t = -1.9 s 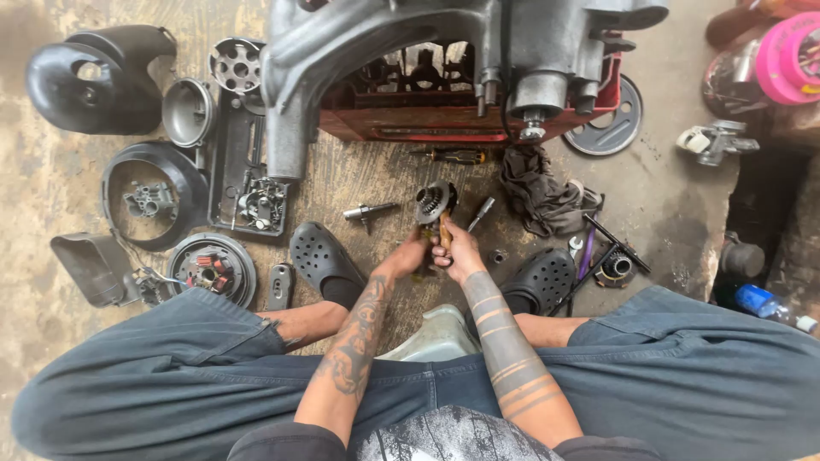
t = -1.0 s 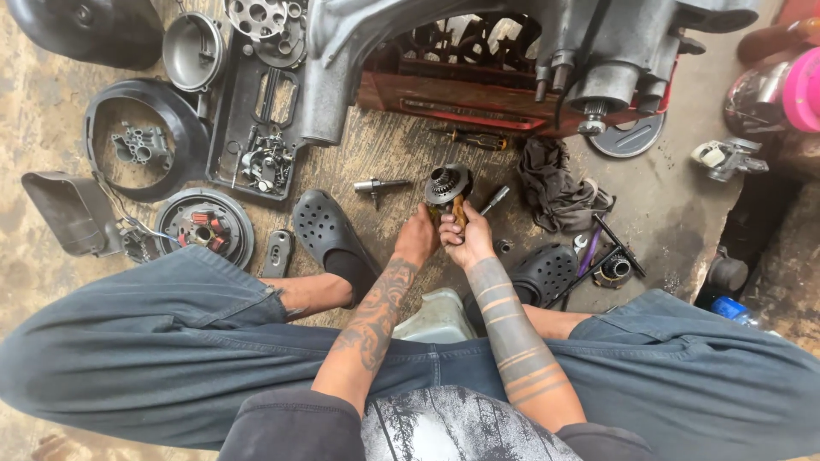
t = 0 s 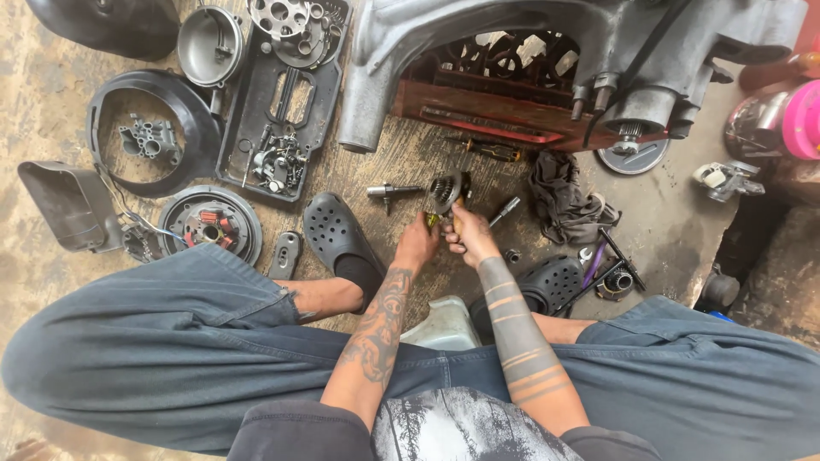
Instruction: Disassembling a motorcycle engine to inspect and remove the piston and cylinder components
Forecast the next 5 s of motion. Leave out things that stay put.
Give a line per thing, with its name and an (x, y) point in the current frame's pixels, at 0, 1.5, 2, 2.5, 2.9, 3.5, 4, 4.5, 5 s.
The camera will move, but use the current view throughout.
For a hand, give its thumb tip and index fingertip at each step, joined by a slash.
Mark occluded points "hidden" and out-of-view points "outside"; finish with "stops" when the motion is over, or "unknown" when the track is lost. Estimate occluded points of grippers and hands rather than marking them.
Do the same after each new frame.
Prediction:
yellow and black screwdriver: (432, 219) (439, 231) (434, 221) (428, 217) (423, 211) (413, 204) (422, 196) stops
wooden-handled screwdriver: (459, 205) (449, 211) (447, 208) (463, 212) (433, 205) (418, 199) (403, 171) (444, 171) (465, 176)
grey clutch plate with gear: (445, 192) (432, 193) (431, 191) (444, 190) (409, 166) (395, 168) (395, 158) (429, 152) (449, 157)
dark perforated clutch hub: (464, 187) (445, 187) (446, 183) (435, 172) (426, 164) (411, 161) (412, 156) (443, 149) (467, 152)
left hand: (440, 226)/(428, 221) (456, 241)/(442, 230) (444, 231)/(429, 229) (435, 234)/(415, 214) (434, 225)/(416, 215) (415, 213)/(412, 206) (420, 223)/(409, 208) (440, 218)/(428, 197) (428, 214)/(421, 191)
right hand: (450, 202)/(449, 215) (438, 218)/(449, 225) (439, 222)/(451, 212) (457, 223)/(468, 217) (433, 229)/(445, 213) (416, 218)/(429, 204) (398, 172)/(398, 185) (437, 175)/(440, 188) (451, 185)/(463, 184)

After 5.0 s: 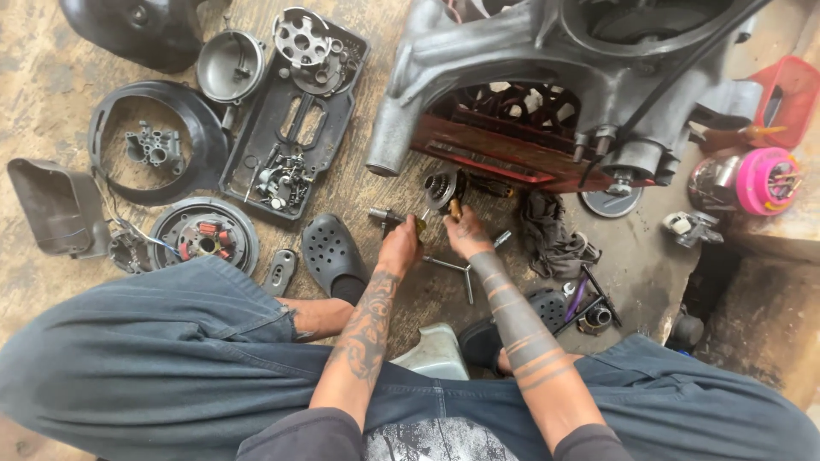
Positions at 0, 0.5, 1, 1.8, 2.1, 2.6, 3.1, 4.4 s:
yellow and black screwdriver: (419, 224) hidden hidden (399, 218) (382, 208) (412, 216) stops
wooden-handled screwdriver: (455, 209) (427, 208) (429, 205) (466, 241) (490, 240) (471, 240) stops
grey clutch plate with gear: (441, 190) (417, 189) (421, 186) (433, 212) (433, 212) (428, 209) (487, 239) (402, 277)
dark perforated clutch hub: (457, 187) (429, 185) (433, 184) hidden hidden hidden (465, 232) (386, 275)
left hand: (417, 242)/(411, 220) (417, 228)/(412, 211) (419, 227)/(413, 218) (394, 236)/(389, 219) (382, 227)/(374, 199) (387, 212)/(373, 177) (466, 207)/(445, 190) (380, 326)/(386, 231)
right hand: (442, 216)/(453, 216) (418, 218)/(429, 215) (420, 219)/(437, 206) (458, 254)/(468, 247) (472, 250)/(494, 242) (424, 208)/(438, 196) (500, 237)/(486, 220) (460, 254)/(453, 248)

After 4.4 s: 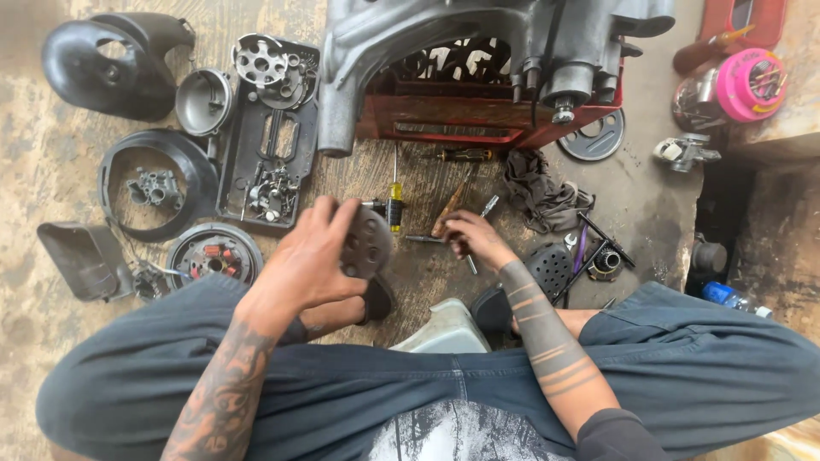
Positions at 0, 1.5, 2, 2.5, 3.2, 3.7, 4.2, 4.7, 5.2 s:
grey clutch plate with gear: (377, 243) (432, 184) (421, 186) (419, 199) (431, 201) (418, 197) (413, 206) stops
dark perforated clutch hub: (361, 245) (443, 187) (428, 181) (426, 195) (437, 198) (418, 183) (409, 191) stops
black T-handle wrench: (602, 246) (600, 241) (541, 200) (484, 198) (493, 201) (518, 198) (450, 218) (449, 216) (460, 211)
left hand: (365, 293)/(353, 205) (436, 230)/(431, 151) (444, 204)/(401, 187) (437, 227)/(402, 184) (449, 229)/(412, 187) (449, 201)/(402, 185) (432, 184)/(388, 201) (433, 193)/(391, 202) (427, 193)/(387, 196)
right hand: (446, 222)/(441, 219) (586, 277)/(590, 278) (542, 252)/(541, 240) (499, 249)/(493, 222) (501, 256)/(498, 227) (525, 251)/(522, 214) (474, 268)/(465, 242) (477, 265)/(465, 238) (485, 265)/(476, 239)

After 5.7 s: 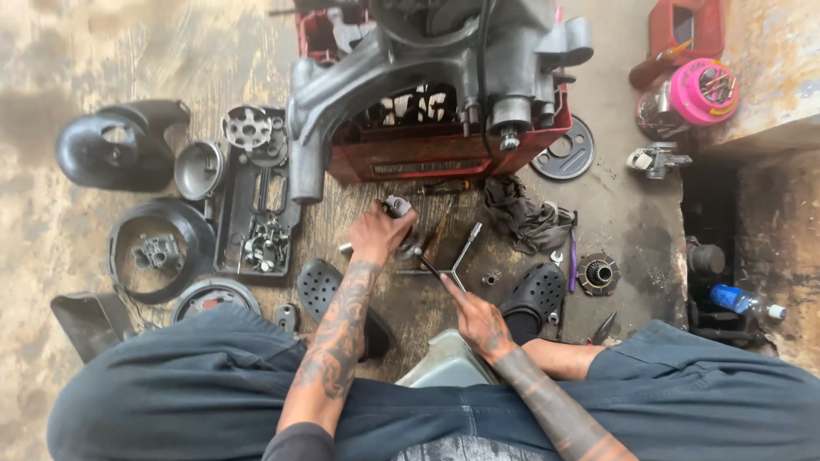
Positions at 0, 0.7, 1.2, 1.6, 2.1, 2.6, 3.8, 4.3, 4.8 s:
grey clutch plate with gear: (405, 233) (436, 205) stops
dark perforated clutch hub: (397, 207) (386, 231) (415, 232) (433, 236) (391, 235) (422, 251) (424, 264) (422, 258) (425, 253)
black T-handle wrench: (422, 259) (546, 226) (545, 202) (541, 212) (545, 211) (537, 207) stops
left hand: (421, 211)/(380, 215) (388, 225)/(394, 237) (414, 208)/(424, 217) (451, 253)/(433, 235) (409, 236)/(399, 236) (436, 259)/(423, 257) (422, 260)/(421, 260) (422, 229)/(431, 248) (418, 229)/(430, 239)
right hand: (457, 304)/(442, 280) (552, 257)/(555, 240) (555, 251)/(560, 231) (551, 260)/(554, 239) (555, 258)/(561, 245) (435, 243)/(440, 234) (431, 261)/(432, 248) (437, 242)/(438, 256) (437, 251)/(436, 234)

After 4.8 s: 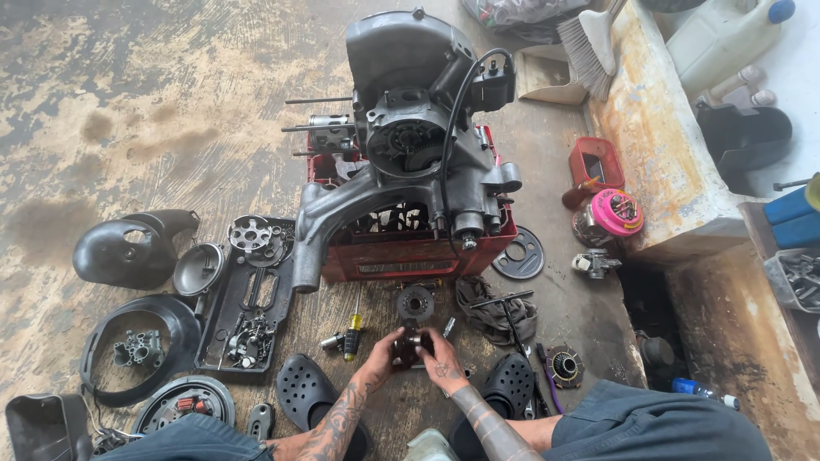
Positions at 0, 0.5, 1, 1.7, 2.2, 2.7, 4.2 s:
left hand: (401, 327)/(412, 336) (400, 327)/(417, 337) (402, 330)/(418, 338) (397, 331)/(414, 344) (399, 329)/(416, 336) (391, 322)/(413, 329) (375, 306)/(403, 323)
right hand: (418, 347)/(417, 331) (417, 347)/(420, 335) (418, 351)/(421, 341) (417, 360)/(416, 344) (413, 355)/(418, 352) (411, 347)/(414, 351) (412, 333)/(414, 334)

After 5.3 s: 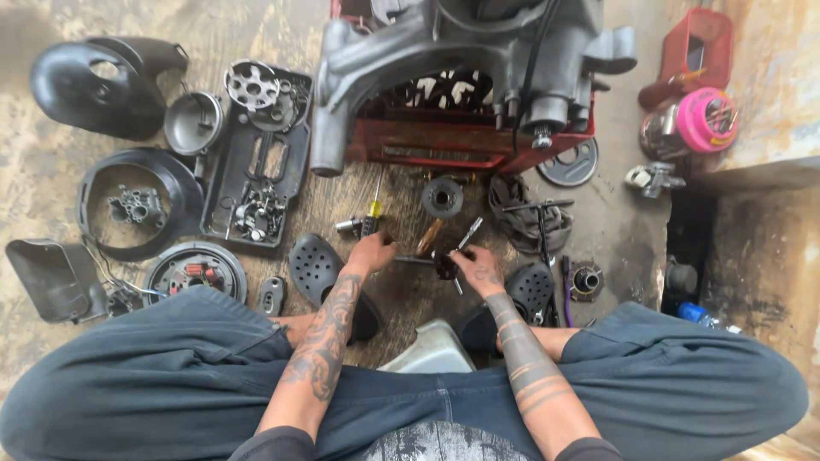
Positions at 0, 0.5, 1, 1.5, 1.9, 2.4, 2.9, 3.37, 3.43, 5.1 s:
yellow and black screwdriver: (374, 210) (374, 209) (363, 207) (361, 199) (361, 199) (361, 199) (361, 199) (361, 199) (361, 199) hidden
grey clutch plate with gear: (442, 197) (442, 197) (442, 197) (442, 197) (442, 197) (442, 197) (444, 197) (465, 215) (465, 215) hidden
dark perforated clutch hub: (447, 261) (445, 241) (445, 242) (441, 236) (434, 251) (418, 244) (398, 224) (398, 224) (398, 224) hidden
steel puller tool: (351, 225) (351, 225) (351, 225) (350, 222) (357, 229) (361, 228) (316, 251) (374, 291) (374, 300) hidden
left hand: (397, 242)/(391, 240) (376, 228)/(357, 221) (353, 225)/(339, 209) (344, 228)/(329, 216) (352, 248)/(343, 227) (353, 249)/(350, 225) (306, 265)/(300, 257) (342, 293)/(353, 266) (346, 297)/(356, 272) unknown
right hand: (451, 250)/(465, 247) (442, 247)/(452, 236) (448, 250)/(460, 243) (442, 247)/(451, 236) (434, 261)/(441, 249) (418, 255)/(423, 243) (441, 218)/(441, 210) (471, 287)/(475, 265) (468, 291)/(469, 269) (400, 189)/(400, 194)

